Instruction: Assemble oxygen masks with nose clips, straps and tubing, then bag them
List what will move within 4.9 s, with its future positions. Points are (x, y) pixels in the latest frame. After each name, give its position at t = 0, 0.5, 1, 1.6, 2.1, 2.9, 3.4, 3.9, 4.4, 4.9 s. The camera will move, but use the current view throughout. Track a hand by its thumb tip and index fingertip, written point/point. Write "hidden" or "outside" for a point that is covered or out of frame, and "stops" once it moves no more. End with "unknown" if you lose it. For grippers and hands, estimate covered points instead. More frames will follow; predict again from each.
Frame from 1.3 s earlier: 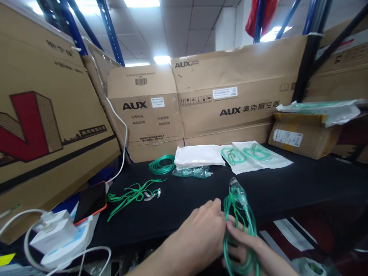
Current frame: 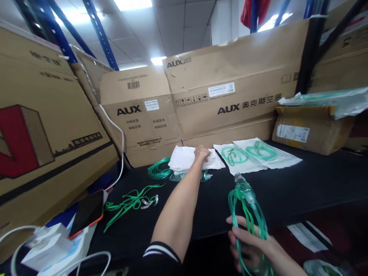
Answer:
oxygen mask with coiled green tubing: (248, 222) (263, 226) (240, 239) (219, 252) (231, 251) (213, 199) (266, 136) (268, 151) (266, 155) (266, 155)
white and clear packaging pouch: (194, 160) (192, 166) (192, 197) (190, 187) (181, 196) (220, 207) (271, 138) (273, 152) (269, 156) (269, 156)
clear green oxygen mask: (200, 176) (200, 176) (200, 176) (200, 176) (200, 176) (200, 176) (200, 176) (200, 176) (199, 176) (206, 202)
right hand: (230, 223)/(226, 219) (240, 230)/(233, 222) unknown

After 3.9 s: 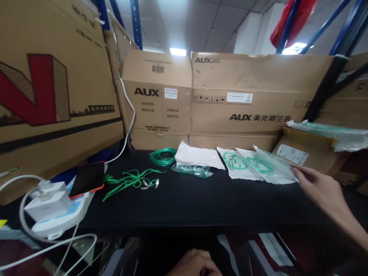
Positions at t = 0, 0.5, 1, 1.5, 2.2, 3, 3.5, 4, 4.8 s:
clear green oxygen mask: (202, 172) (201, 171) (206, 196) (201, 203) (204, 209) (197, 208) (201, 216) (202, 214) (200, 212)
metal nose clip: hidden hidden hidden (186, 198) (192, 200) (196, 195) (201, 211) (200, 205) (200, 207)
left hand: outside outside (159, 189)/(163, 185) (186, 191)/(191, 189) (197, 204)/(197, 197) (197, 200)/(195, 201) (204, 218)/(202, 217) (197, 209)/(197, 211) (199, 208)/(199, 215)
right hand: (275, 166)/(269, 168) (203, 177)/(200, 171) (208, 200)/(203, 188) (201, 208)/(196, 194) (201, 216)/(196, 204) (197, 213)/(198, 197) (206, 205)/(207, 213) (200, 212)/(202, 207) (200, 214)/(203, 216)

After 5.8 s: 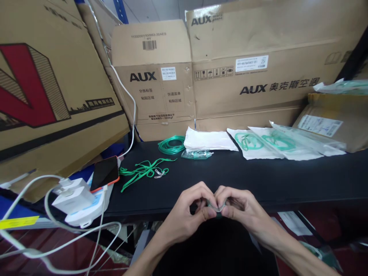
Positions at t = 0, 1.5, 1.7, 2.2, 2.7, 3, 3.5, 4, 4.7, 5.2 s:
clear green oxygen mask: (216, 209) (215, 210) (214, 211) (220, 199) (218, 183) (218, 182) (224, 179) (234, 173) (237, 170) (233, 171)
metal nose clip: (216, 209) (214, 206) (213, 207) (218, 196) (212, 181) (212, 180) (219, 177) (229, 172) stops
green elastic strap: hidden hidden hidden hidden (159, 163) (154, 152) (207, 83) (197, 184) (191, 185) (179, 191)
left hand: (222, 211)/(216, 214) (212, 200)/(213, 211) (213, 203)/(212, 215) (217, 200)/(213, 201) (165, 163)/(164, 159) (154, 144)/(151, 140) (196, 99)/(202, 95) (188, 186)/(194, 181) (165, 195)/(169, 203) (216, 193)/(224, 189)
right hand: (219, 208)/(220, 214) (217, 209)/(221, 215) (215, 211)/(221, 218) (217, 198)/(215, 187) (220, 189)/(214, 176) (219, 188)/(213, 177) (225, 182)/(220, 173) (236, 175)/(230, 165) (223, 192)/(217, 191) (237, 178)/(227, 175)

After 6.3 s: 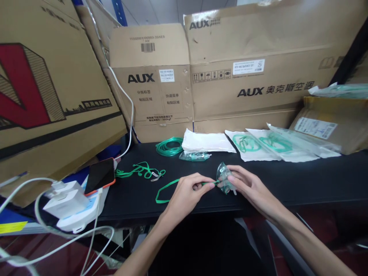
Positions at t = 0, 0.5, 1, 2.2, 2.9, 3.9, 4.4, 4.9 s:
clear green oxygen mask: (225, 178) (225, 180) (222, 182) (222, 193) (217, 193) (219, 176) (226, 171) (217, 173)
green elastic strap: (171, 188) (171, 189) (169, 189) (166, 201) (170, 203) (206, 188) (195, 185) (187, 179)
left hand: (214, 184)/(217, 185) (211, 185)/(216, 187) (214, 186)/(216, 183) (216, 192)/(218, 182) (213, 191)/(215, 188) (206, 180)/(208, 180) (219, 188)/(223, 192) (207, 171)/(210, 172)
right hand: (228, 176)/(223, 170) (227, 179)/(222, 171) (224, 187)/(221, 178) (219, 187)/(218, 189) (231, 181)/(231, 184) (219, 182)/(216, 174) (226, 171)/(221, 169) (217, 172)/(213, 168)

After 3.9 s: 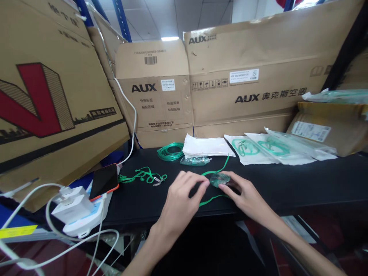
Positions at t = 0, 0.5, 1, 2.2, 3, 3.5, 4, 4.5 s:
clear green oxygen mask: (219, 180) (226, 175) (217, 176) (215, 180) (213, 183) (217, 182) (214, 181) (216, 193)
green elastic strap: (207, 192) (196, 188) (188, 182) (181, 189) (180, 191) (190, 188) (200, 183) (201, 188)
left hand: (207, 183)/(209, 184) (220, 191)/(223, 196) (208, 175)/(210, 176) (211, 182)/(214, 185) (213, 183)/(216, 189) (213, 185)/(215, 189) (210, 182)/(212, 187) (214, 184)/(210, 194)
right hand: (219, 186)/(216, 177) (226, 174)/(221, 172) (217, 176)/(213, 172) (213, 183)/(210, 171) (216, 185)/(214, 188) (224, 176)/(224, 183) (234, 174)/(227, 176) (224, 196)/(205, 182)

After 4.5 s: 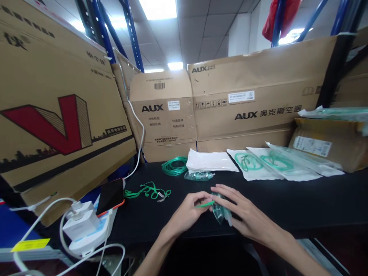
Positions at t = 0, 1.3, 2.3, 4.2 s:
clear green oxygen mask: (221, 209) (225, 201) (225, 203) (246, 188)
green elastic strap: (205, 205) (211, 188) (214, 190) (236, 192)
coil of green tubing: (175, 166) (179, 165) (174, 168) (201, 203)
left hand: (218, 200)/(215, 210) (179, 169)/(178, 165) (167, 166)/(164, 163) (183, 193)/(186, 187)
right hand: (229, 213)/(209, 198) (222, 205)/(220, 197) (221, 208)/(219, 199) unknown

